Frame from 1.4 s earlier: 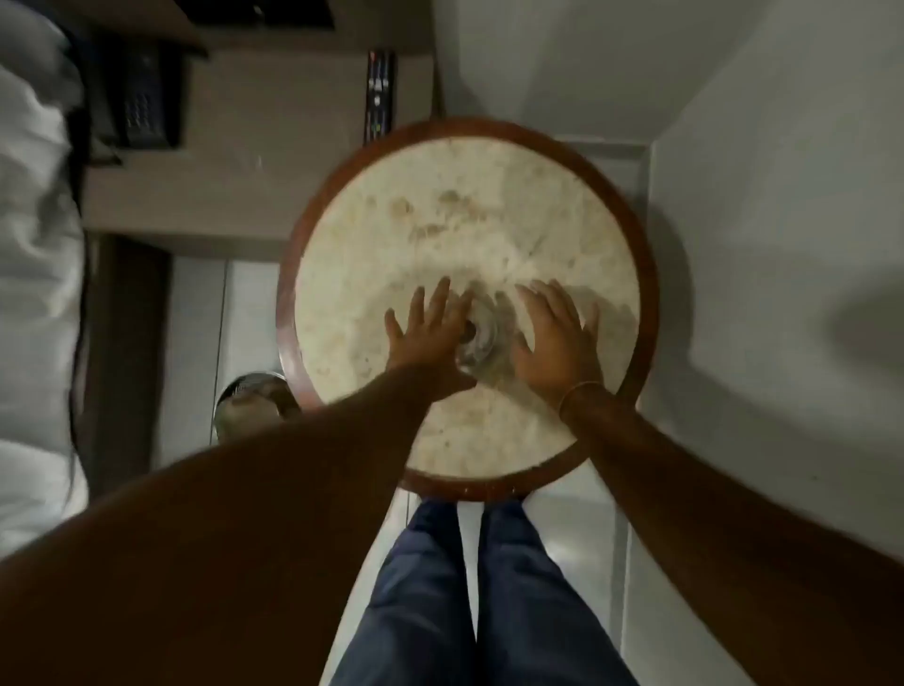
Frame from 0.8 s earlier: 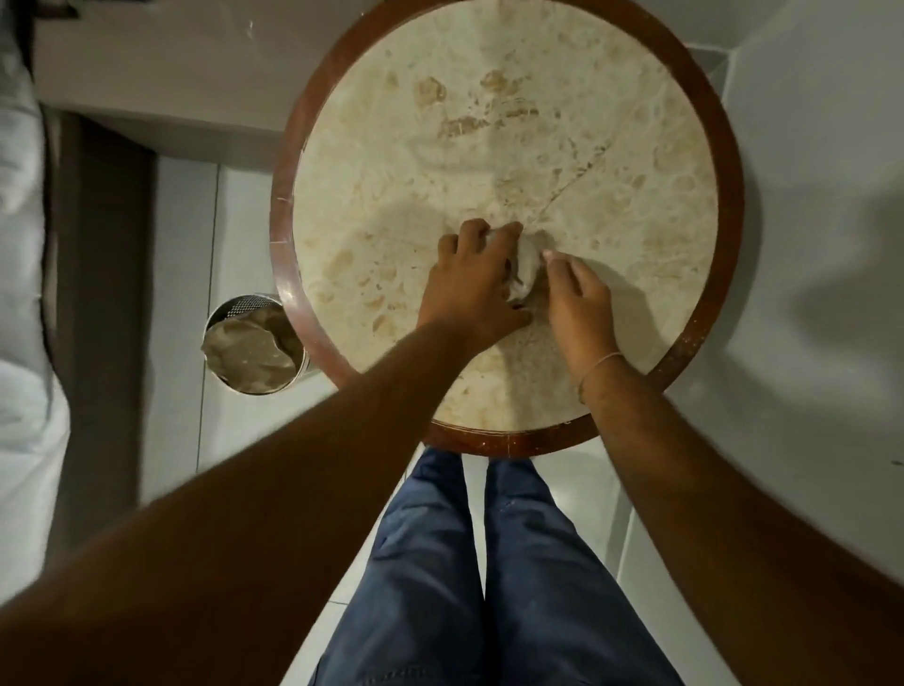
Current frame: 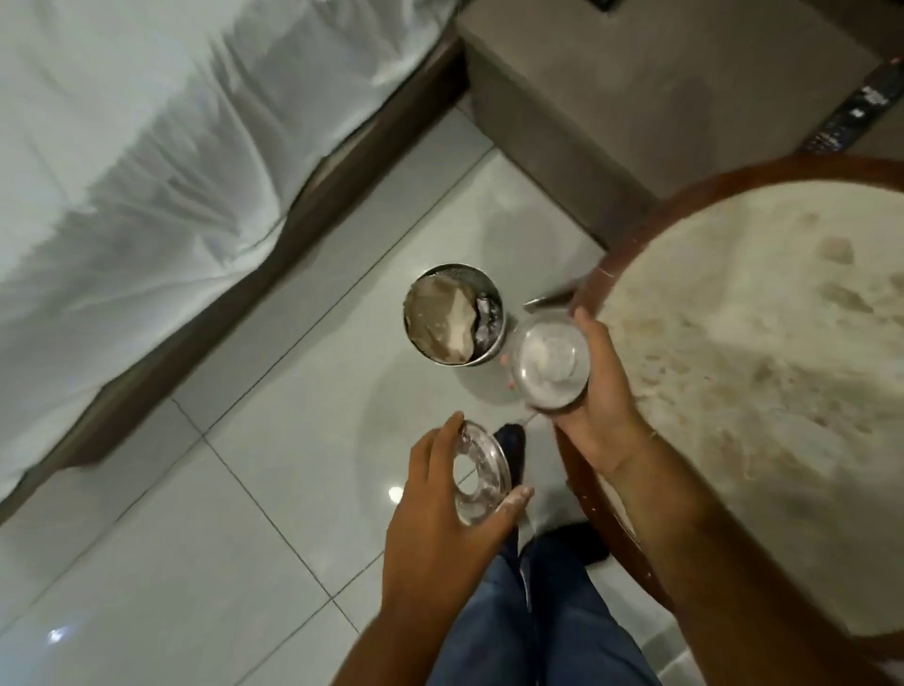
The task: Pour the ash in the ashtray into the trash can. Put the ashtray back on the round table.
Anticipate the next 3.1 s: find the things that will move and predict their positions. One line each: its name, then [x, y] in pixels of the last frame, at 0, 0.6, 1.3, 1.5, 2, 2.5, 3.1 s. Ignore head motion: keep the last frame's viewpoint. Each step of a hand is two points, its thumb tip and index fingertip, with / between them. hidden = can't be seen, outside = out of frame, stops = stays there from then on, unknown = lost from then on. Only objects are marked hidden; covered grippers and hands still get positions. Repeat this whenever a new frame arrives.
steel ashtray bowl: [549, 362] [416, 276] [416, 312] [365, 232] [408, 314] [414, 299] [644, 395]
steel ashtray lid with center hole: [476, 472] [382, 485] [383, 476] [382, 472] [386, 464] [351, 434] [620, 394]
left hand: [536, 496]/[467, 413] [416, 480]/[364, 448] [420, 473]/[363, 438] [413, 469]/[361, 439] [419, 464]/[363, 433] [390, 434]/[330, 393] [684, 470]/[632, 325]
right hand: [562, 307]/[534, 316] [387, 277]/[427, 240] [395, 320]/[419, 282] [344, 235]/[375, 192] [382, 312]/[405, 290] [388, 286]/[416, 265] [656, 350]/[600, 347]

